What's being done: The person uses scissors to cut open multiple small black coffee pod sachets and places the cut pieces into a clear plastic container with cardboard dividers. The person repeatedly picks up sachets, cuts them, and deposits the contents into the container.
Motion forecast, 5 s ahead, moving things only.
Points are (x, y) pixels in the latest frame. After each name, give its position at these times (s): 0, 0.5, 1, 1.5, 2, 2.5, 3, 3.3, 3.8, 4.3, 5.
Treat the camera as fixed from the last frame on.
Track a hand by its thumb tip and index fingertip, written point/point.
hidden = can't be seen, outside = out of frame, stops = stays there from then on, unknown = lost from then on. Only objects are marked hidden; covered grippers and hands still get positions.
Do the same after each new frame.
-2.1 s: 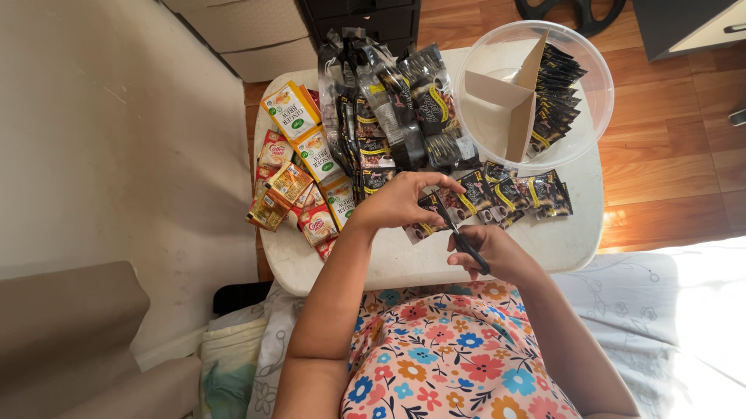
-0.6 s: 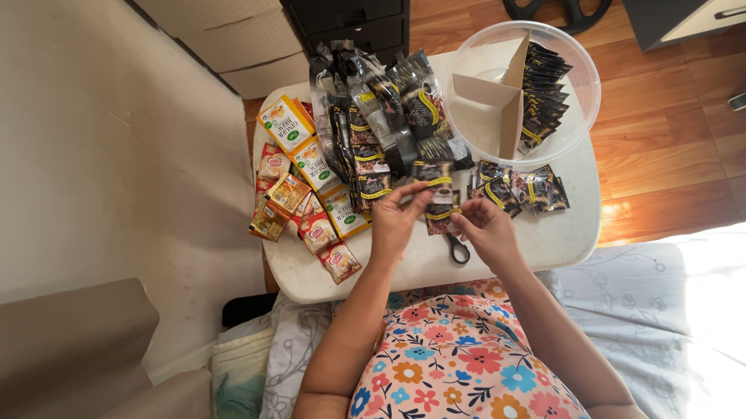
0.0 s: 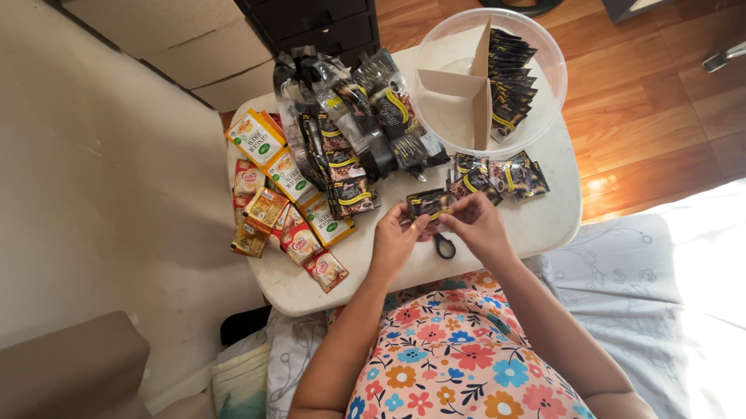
stack of black coffee sachets: (429, 209) (406, 209) (433, 216) (413, 212) (420, 211) (419, 207) (420, 202) (425, 204) (429, 209) (414, 207) (429, 212)
left hand: (425, 216)/(423, 210) (402, 212)/(405, 207) (425, 211)/(432, 213) (401, 204)/(414, 209) (408, 202)/(422, 207) (416, 203)/(423, 204) (416, 199)/(420, 197) (419, 202)/(421, 197) (437, 210)/(434, 204) (415, 204)/(414, 203) (416, 204)/(429, 202)
right hand: (444, 214)/(456, 208) (457, 204)/(483, 189) (443, 222)/(460, 207) (466, 193)/(474, 173) (466, 191)/(469, 181) (434, 229)/(426, 212) (490, 185)/(517, 166) (503, 193)/(509, 189) (457, 192)/(461, 190) (464, 183)/(462, 171) (444, 219)/(445, 210)

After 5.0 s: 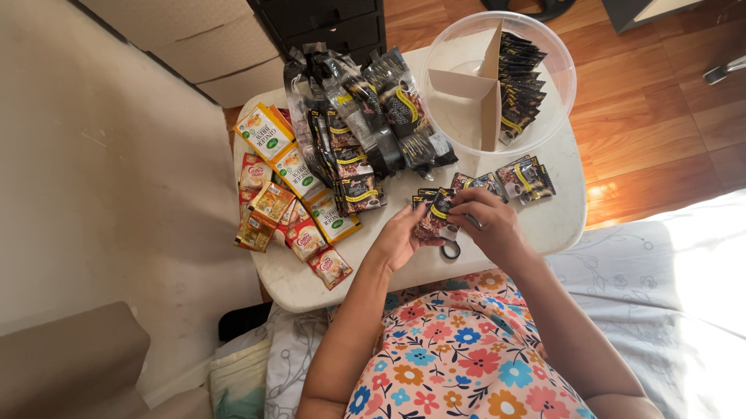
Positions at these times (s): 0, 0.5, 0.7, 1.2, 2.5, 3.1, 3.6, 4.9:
stack of black coffee sachets: (435, 213) (427, 206) (421, 205) (426, 205) (418, 205) (454, 209) (533, 124) (512, 98)
cardboard divider: (486, 87) (486, 87) (486, 87) (486, 87) (486, 87) (486, 87) (486, 87) (478, 75)
left hand: (421, 205)/(434, 204) (426, 213)/(428, 205) (422, 211)/(423, 203) (430, 213)/(428, 200) (424, 214)/(420, 203) (457, 235)/(453, 207) (522, 161)/(507, 116) (498, 103)/(492, 62)
right hand: (450, 220)/(451, 211) (481, 188)/(490, 170) (466, 206)/(478, 173) (475, 223)/(467, 200) (471, 192)/(481, 180) (458, 220)/(469, 188) (523, 146)/(548, 106) (501, 144)/(502, 86)

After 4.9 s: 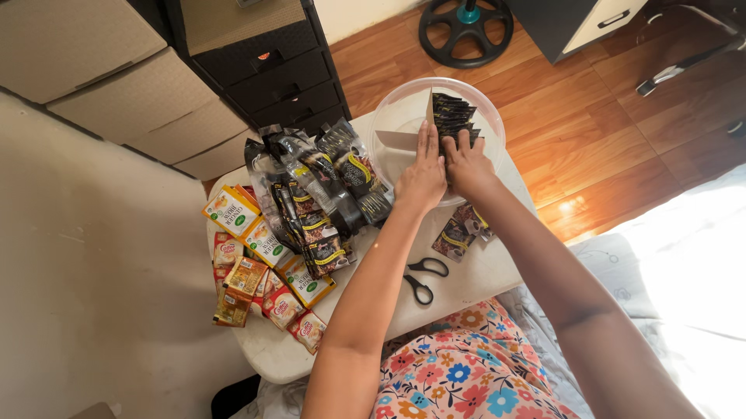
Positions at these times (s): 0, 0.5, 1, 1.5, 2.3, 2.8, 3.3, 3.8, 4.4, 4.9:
stack of black coffee sachets: (456, 149) (453, 163) (457, 175) stops
stack of black coffee sachets: hidden (480, 218) (480, 218) (461, 230) (410, 236) (421, 246) (414, 241) (423, 245) (420, 252) (417, 251)
black coffee sachet: hidden hidden hidden hidden (480, 212) (474, 211) (470, 217) (443, 245) hidden hidden
black coffee sachet: hidden hidden hidden hidden (494, 220) (494, 220) (494, 220) (494, 220) (484, 223) (463, 253)
left hand: (441, 158)/(430, 123) (441, 160)/(426, 125) (449, 167)/(424, 134) (451, 238)/(451, 225) (401, 237)/(404, 229) (415, 243)/(416, 235) (405, 242)/(408, 232) (420, 245)/(418, 239) (417, 247)/(420, 246) (416, 247)/(415, 245)
right hand: (455, 190)/(445, 139) (457, 187)/(455, 151) (487, 217)/(506, 211) (479, 228)/(477, 227) (455, 251)/(463, 232) (466, 220)/(483, 206) (464, 229)/(486, 214) (439, 256)/(452, 240) (477, 228)/(503, 207) (472, 255)/(470, 245)

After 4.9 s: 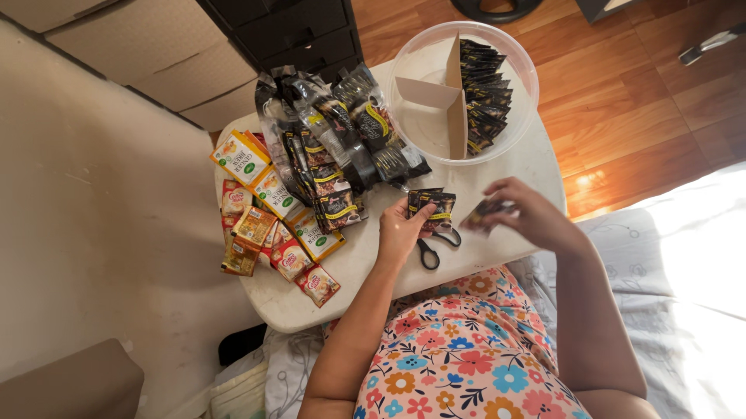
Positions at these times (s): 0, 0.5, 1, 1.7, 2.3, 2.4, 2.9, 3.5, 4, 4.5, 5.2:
stack of black coffee sachets: (432, 212) (462, 208) (505, 117) (486, 107) (487, 107) (487, 106) (479, 123) (476, 123) (475, 124) hidden hidden
left hand: (433, 206)/(432, 205) (443, 189)/(445, 188) (441, 101)/(476, 69) (456, 109)/(463, 74) (454, 118)/(465, 77) (446, 124)/(464, 77) (455, 98)/(454, 75) (467, 95)/(459, 118) (470, 94)/(468, 117) (459, 103)/(438, 83) (431, 101)/(432, 93)
right hand: (492, 218)/(490, 208) (462, 219)/(462, 183) (496, 124)/(522, 96) (472, 134)/(480, 104) (462, 144)/(472, 108) (463, 141)/(473, 104) (478, 156)/(488, 74) (473, 155)/(479, 74) (467, 149)/(483, 80) (467, 110)/(478, 69) (482, 108)/(489, 62)

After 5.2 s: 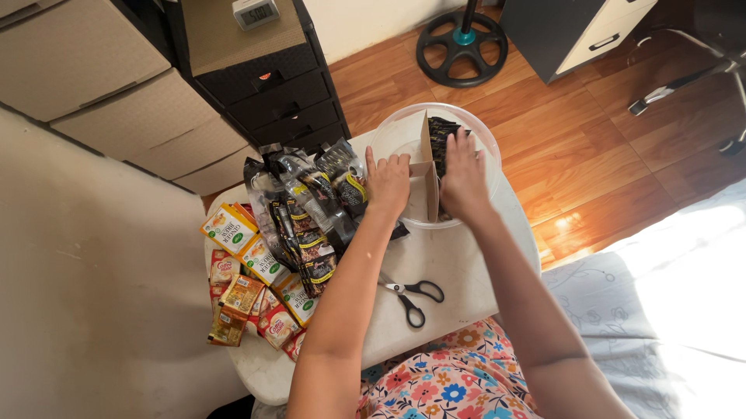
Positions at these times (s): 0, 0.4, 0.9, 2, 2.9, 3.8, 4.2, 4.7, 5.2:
cardboard divider: (425, 166) (425, 167) (424, 167) (418, 153) (418, 158) stops
left hand: (404, 170)/(405, 162) (404, 171)/(406, 165) (402, 181)/(404, 154) (432, 171)/(418, 138) (434, 176)/(430, 191) (438, 178)/(433, 195) (437, 178)/(429, 187) (437, 177)/(429, 178) (436, 180)/(433, 186)
right hand: (450, 174)/(451, 135) (440, 157)/(441, 133) (445, 170)/(451, 145) (466, 170)/(465, 152) (456, 192)/(450, 163) (471, 187)/(444, 144) (448, 197)/(458, 149) (452, 214)/(444, 157) (476, 192)/(453, 155)

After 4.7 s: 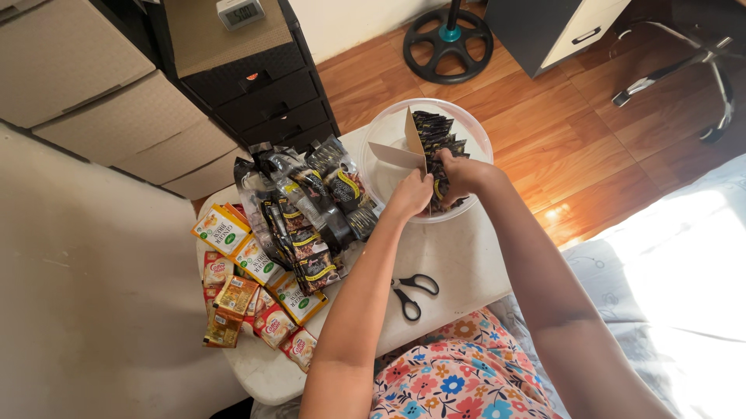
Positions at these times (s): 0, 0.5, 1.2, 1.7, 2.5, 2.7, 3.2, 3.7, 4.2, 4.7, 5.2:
left hand: (430, 173)/(423, 174) (430, 176)/(427, 182) (433, 177)/(429, 175) (432, 179)/(428, 178) (432, 179)/(432, 179) (432, 179)/(430, 178) (431, 180)/(426, 181) (433, 178)/(429, 192) stops
right hand: (447, 210)/(437, 153) (470, 187)/(446, 150) (454, 180)/(457, 163) (431, 156)/(433, 131) (448, 140)/(441, 126) (439, 164)/(447, 139) (452, 166)/(428, 153) (451, 185)/(449, 167) (457, 162)/(449, 157) (445, 193)/(439, 175) (428, 157)/(420, 134)

